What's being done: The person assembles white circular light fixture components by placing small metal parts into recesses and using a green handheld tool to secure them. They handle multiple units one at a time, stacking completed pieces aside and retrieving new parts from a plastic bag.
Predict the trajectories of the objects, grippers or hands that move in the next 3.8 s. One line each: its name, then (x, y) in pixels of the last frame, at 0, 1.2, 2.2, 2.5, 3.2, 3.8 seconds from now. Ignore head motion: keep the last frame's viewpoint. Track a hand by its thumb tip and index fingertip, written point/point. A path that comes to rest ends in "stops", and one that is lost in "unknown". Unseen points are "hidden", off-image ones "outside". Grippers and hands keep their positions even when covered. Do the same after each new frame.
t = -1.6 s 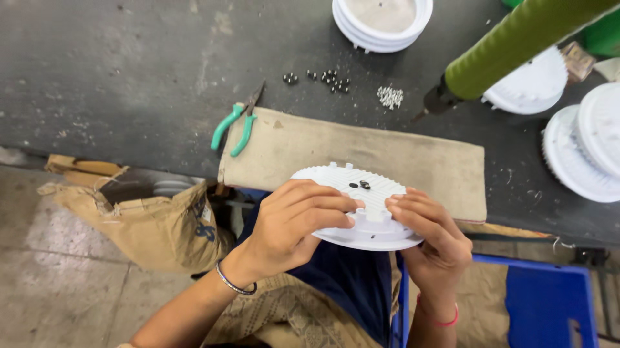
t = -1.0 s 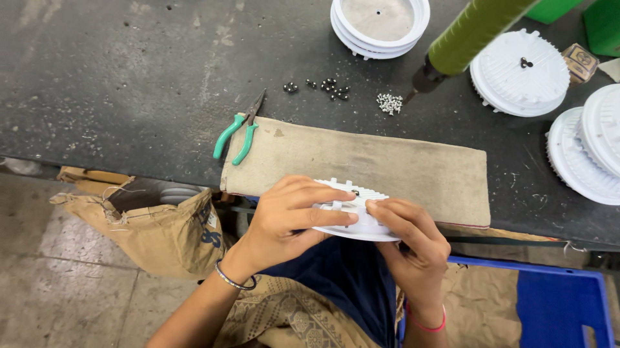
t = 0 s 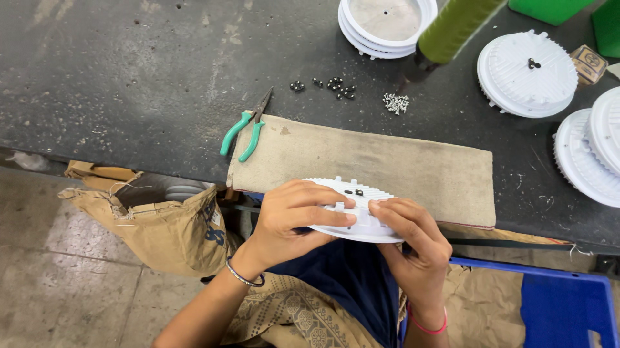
white round light fixture: (355, 210) (353, 209) (354, 210) (354, 209) (321, 149) (372, 192)
left hand: (341, 233)/(349, 219) (339, 231)/(350, 219) (342, 232)/(350, 219) (338, 230)/(349, 218) (299, 136)/(289, 122) (353, 200)/(363, 185)
right hand: (370, 232)/(377, 206) (370, 232)/(377, 207) (369, 230)/(377, 205) (369, 230)/(376, 203) (341, 185)/(384, 150) (420, 158)/(426, 144)

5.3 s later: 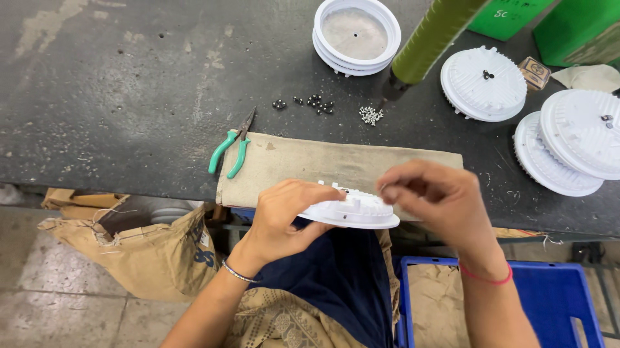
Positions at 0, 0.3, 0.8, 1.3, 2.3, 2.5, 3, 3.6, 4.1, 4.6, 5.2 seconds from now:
white round light fixture: (347, 207) (335, 211) (336, 213) (335, 210) (344, 201) (344, 202) (347, 204) (349, 204) (342, 192) (348, 215) (340, 216)
green electric screwdriver: (434, 37) (434, 37) (434, 37) (434, 37) outside (533, 75) (519, 169) (532, 164) (518, 146) (578, 91) (391, 10)
left hand: (330, 219)/(337, 194) (327, 223)/(331, 192) (332, 223)/(334, 189) (339, 221)/(337, 183) (345, 213)/(337, 188) (344, 212)/(339, 187) (346, 213)/(356, 193) (348, 215)/(356, 193) (349, 204)/(344, 161) (343, 226)/(348, 196) (326, 228)/(327, 205)
right hand: (391, 193)/(385, 182) (362, 227)/(348, 215) (364, 230)/(349, 218) (365, 226)/(348, 215) outside/(434, 1) (496, 54)/(480, 101) (488, 125)/(471, 168) (471, 132)/(466, 174) (442, 127)/(445, 165) (480, 83)/(479, 116) (453, 164)/(447, 137)

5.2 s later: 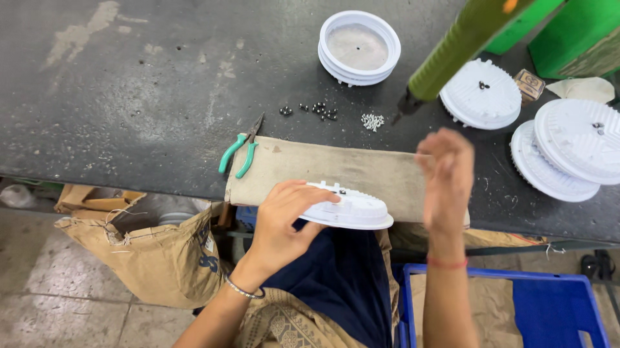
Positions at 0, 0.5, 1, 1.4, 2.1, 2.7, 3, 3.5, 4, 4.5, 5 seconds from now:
white round light fixture: (341, 207) (350, 178) (341, 206) (335, 212) (341, 206) (354, 194) (352, 195) (348, 201) (348, 208) (342, 210) (341, 210)
left hand: (328, 218)/(329, 196) (308, 187)/(296, 162) (325, 219)/(340, 205) (320, 229)/(333, 216) (329, 225)/(341, 213) (345, 211)/(354, 194) (347, 212)/(353, 196) (339, 218)/(350, 206) (336, 221)/(344, 209) (334, 223)/(338, 207) (335, 224)/(338, 202)
right hand: (446, 160)/(441, 138) (368, 202)/(373, 183) (360, 218)/(353, 194) (360, 228)/(349, 201) (366, 249)/(362, 202) (386, 115)/(382, 111) (384, 117)/(381, 113) (434, 143)/(435, 136) (374, 225)/(366, 212) (362, 231)/(354, 222) (363, 229)/(354, 220)

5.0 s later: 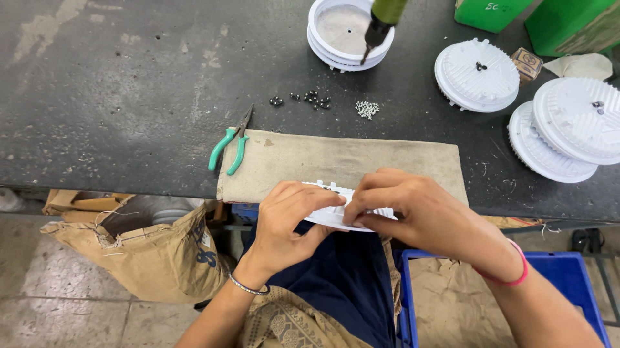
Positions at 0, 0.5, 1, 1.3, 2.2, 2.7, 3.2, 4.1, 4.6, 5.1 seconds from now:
white round light fixture: (339, 208) (344, 203) (344, 203) (344, 205) (348, 204) (346, 204) (341, 197) (346, 196) (360, 186) (386, 199)
green electric screwdriver: (384, 17) (475, 14) (511, 160) (502, 173) (501, 179) (483, 163) (486, 156) (457, 47) (402, 11) (402, 11)
left hand: (333, 223)/(336, 201) (342, 218)/(339, 191) (340, 217)/(346, 194) (345, 218)/(350, 199) (347, 217)/(354, 200) (343, 216)/(352, 200) (343, 208)/(340, 171) (337, 207)/(336, 181) (317, 168)/(321, 151) (353, 179)/(354, 162)
right hand: (363, 227)/(353, 218) (435, 73)/(480, 33) (516, 132)/(490, 171) (485, 154)/(470, 188) (474, 159)/(462, 190) (453, 141)/(447, 172) (444, 147)/(443, 173) (397, 83)/(403, 79) (422, 187)/(395, 184) (425, 218)/(416, 204)

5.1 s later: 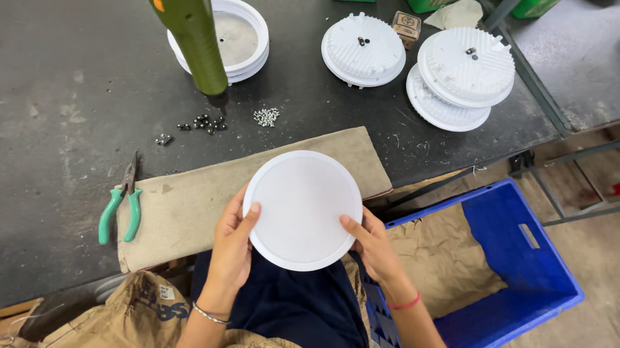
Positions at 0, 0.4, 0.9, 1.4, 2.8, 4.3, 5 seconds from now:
white round light fixture: (302, 210) (357, 166) (359, 129) stops
pair of white ribbed light fixtures: (466, 66) (466, 66) (466, 66) (467, 63) (534, 51) (541, 46) (552, 56)
pair of white ribbed light fixtures: (445, 102) (445, 102) (445, 102) (445, 98) (496, 72) (514, 72) (514, 72)
left hand: (256, 206)/(257, 184) (271, 207)/(273, 188) (270, 196)/(275, 189) (276, 198)/(279, 192) (275, 192)/(277, 186) (282, 196)/(284, 187) (282, 198)/(284, 189)
right hand: (344, 216)/(337, 202) (388, 191)/(379, 181) (390, 144)/(382, 142) (417, 120)/(424, 81) (482, 100)/(487, 76) (558, 50)/(560, 59) (578, 59)/(576, 65)

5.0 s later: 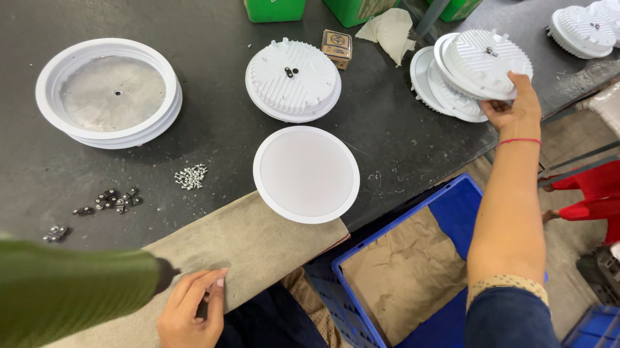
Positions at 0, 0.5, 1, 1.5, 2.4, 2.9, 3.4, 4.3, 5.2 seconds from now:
pair of white ribbed light fixtures: (484, 64) (478, 63) (538, 70) (540, 83) (524, 66) (524, 66) hidden hidden hidden
left hand: (221, 282)/(221, 271) (221, 280)/(222, 270) (217, 282)/(217, 277) (212, 297)/(224, 282) (217, 285)/(218, 284) (222, 282)/(222, 272) (212, 301)/(210, 291) (144, 290)/(115, 269) outside
right hand: (510, 68)/(508, 71) (503, 66)/(499, 65) (563, 66)/(554, 70) (559, 76)/(555, 87) (508, 74)/(519, 82) (465, 63)/(489, 62) unknown

